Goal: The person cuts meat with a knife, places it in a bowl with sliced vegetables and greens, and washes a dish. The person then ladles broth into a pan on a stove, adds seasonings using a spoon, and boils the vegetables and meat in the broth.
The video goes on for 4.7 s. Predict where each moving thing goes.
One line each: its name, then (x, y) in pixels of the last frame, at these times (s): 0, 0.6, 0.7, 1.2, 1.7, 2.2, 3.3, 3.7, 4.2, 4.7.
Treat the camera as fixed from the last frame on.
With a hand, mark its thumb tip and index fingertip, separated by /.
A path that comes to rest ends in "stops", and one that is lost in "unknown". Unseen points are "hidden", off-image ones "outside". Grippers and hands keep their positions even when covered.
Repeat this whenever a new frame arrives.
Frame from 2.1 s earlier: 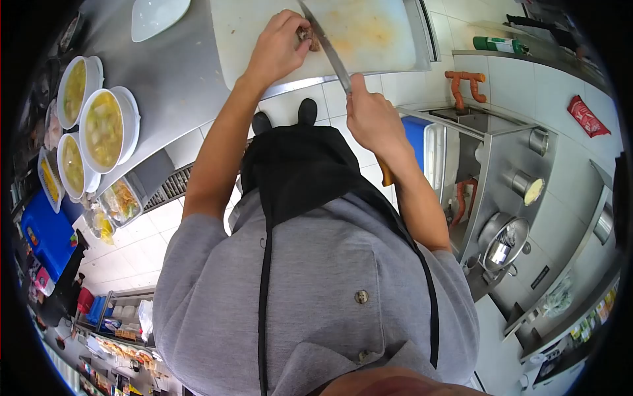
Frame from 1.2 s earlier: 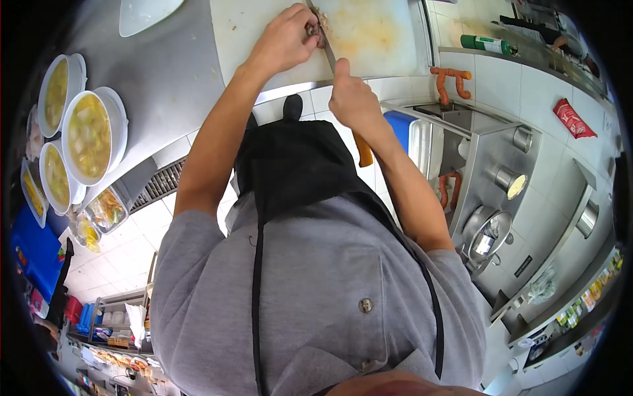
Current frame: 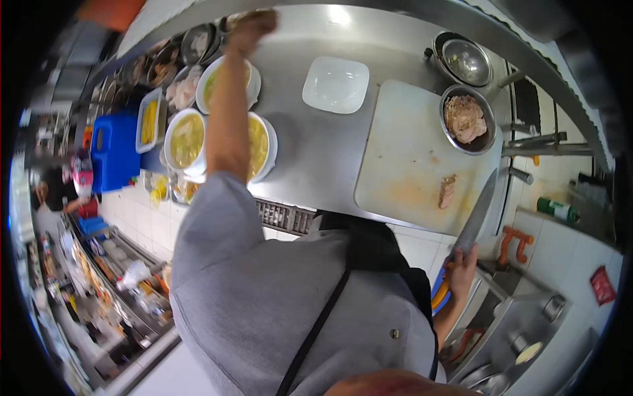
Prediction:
large knife with orange handle: (465, 241) (426, 251) (423, 242) (459, 217) (455, 240) (471, 172) (473, 181) stops
strip of cooked meat: (447, 192) (447, 192) (448, 192) (473, 128) hidden hidden (436, 216) stops
steel bowl of meat: (468, 120) (468, 120) (468, 120) (466, 120) (414, 84) (370, 41) (390, 141) (391, 147) (397, 154) (402, 161)
left hand: (273, 26)/(277, 24) (415, 152)/(420, 140) (443, 194)/(449, 174) (466, 123)/(465, 105) (396, 80)/(396, 82) (342, 47)/(345, 44) (365, 157)/(370, 147) (367, 163)/(371, 154) unknown
right hand: (460, 248)/(465, 242) (430, 258)/(428, 252) (433, 252)/(429, 245) (477, 242)/(472, 235) (464, 258)/(462, 255) (506, 190)/(519, 178) unknown

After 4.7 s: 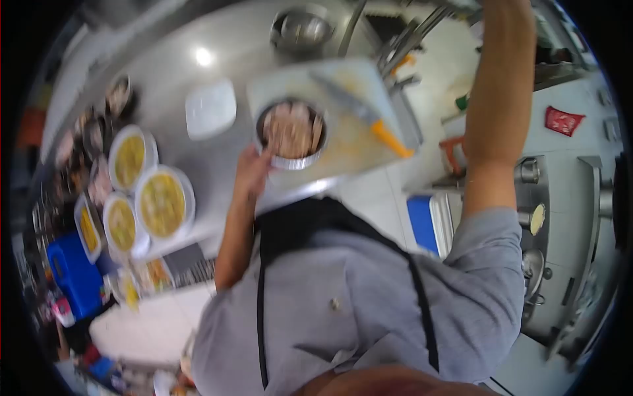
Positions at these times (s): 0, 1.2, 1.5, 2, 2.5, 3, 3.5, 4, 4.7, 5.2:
white radish slices: hidden hidden hidden hidden hidden outside hidden (328, 86) (317, 139) (317, 139)
left hand: (274, 148)/(273, 145) (279, 143)/(282, 137) (277, 143)/(279, 137) unknown
right hand: outside (301, 118)/(307, 108) (357, 48)/(356, 41) unknown

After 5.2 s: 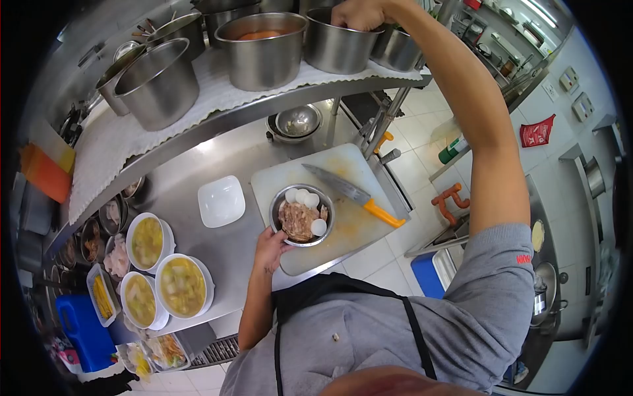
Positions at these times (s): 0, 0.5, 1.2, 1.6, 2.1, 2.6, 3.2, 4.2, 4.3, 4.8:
white radish slice: hidden (344, 23) (341, 23) (327, 126) (317, 207) stops
bunch of bok choy: (411, 28) (411, 28) (411, 28) (411, 28) (411, 28) (414, 23) (444, 26) (292, 206) stops

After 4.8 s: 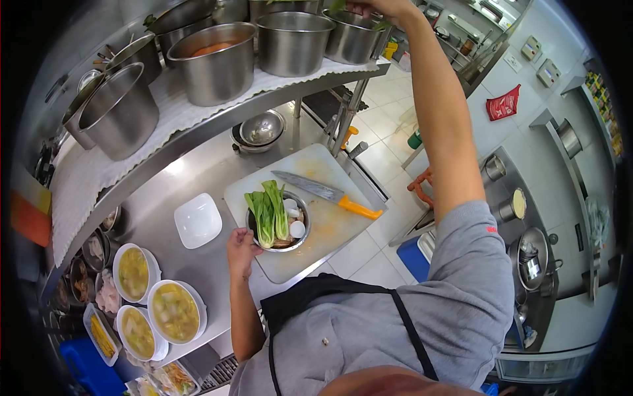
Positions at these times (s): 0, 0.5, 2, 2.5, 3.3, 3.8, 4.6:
large knife with orange handle: (330, 194) (330, 194) (330, 194) (332, 194) (302, 199) (302, 199) hidden
steel bowl of meat: (278, 221) (277, 223) (199, 147) (196, 147) (196, 147) (196, 147) hidden
bunch of bok choy: (267, 213) (267, 213) (194, 145) (191, 146) (191, 146) (191, 146) hidden
small piece of bok choy: (341, 6) (342, 124) hidden hidden hidden hidden hidden
left hand: (251, 231)/(250, 232) (257, 238)/(259, 238) (194, 158)/(198, 160) (243, 219)/(242, 218) (407, 172)/(404, 173) (397, 99)/(394, 101) (350, 70)/(350, 72)
right hand: (354, 1)/(350, 4) (337, 91)/(339, 99) (347, 236)/(346, 234) (352, 211)/(354, 201) (432, 150)/(430, 143) (433, 133)/(431, 133) (404, 67)/(403, 68)

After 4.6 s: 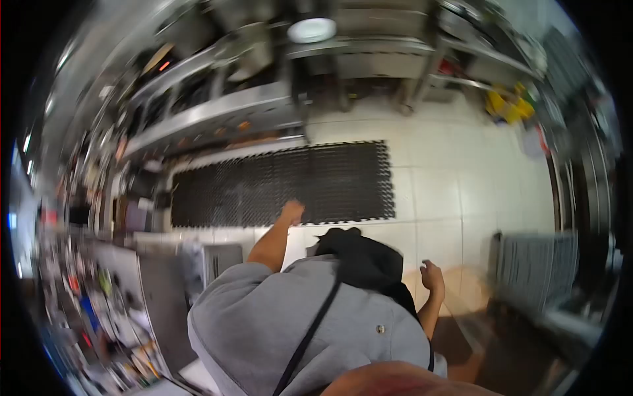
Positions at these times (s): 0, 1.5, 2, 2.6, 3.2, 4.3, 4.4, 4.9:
left hand: (301, 209)/(300, 212) (505, 42)/(502, 43) (479, 15)/(479, 17) (488, 14)/(488, 15) (480, 14)/(481, 15) (484, 15)/(484, 16) (479, 13)/(480, 14) (489, 29)/(489, 33)
right hand: (423, 266)/(425, 261) (471, 8)/(471, 6) (481, 14)/(476, 14) (478, 17)/(473, 17) (484, 13)/(482, 14) (477, 14)/(474, 16) (477, 15)/(473, 16) (473, 7)/(474, 7)

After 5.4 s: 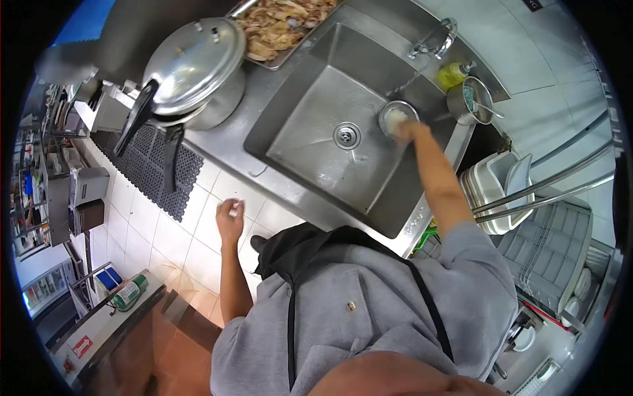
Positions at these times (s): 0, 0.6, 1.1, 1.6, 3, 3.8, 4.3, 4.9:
left hand: (240, 205)/(238, 207) (193, 271)/(188, 269) (150, 261)/(147, 261) (120, 243)/(124, 243) (52, 99)/(55, 97) (46, 94)/(46, 94) (47, 98)/(49, 97) (48, 92)/(50, 91)
right hand: (402, 121)/(400, 119) (291, 198)/(289, 187) (206, 181)/(210, 175) (92, 154)/(92, 150) (53, 82)/(57, 80) unknown

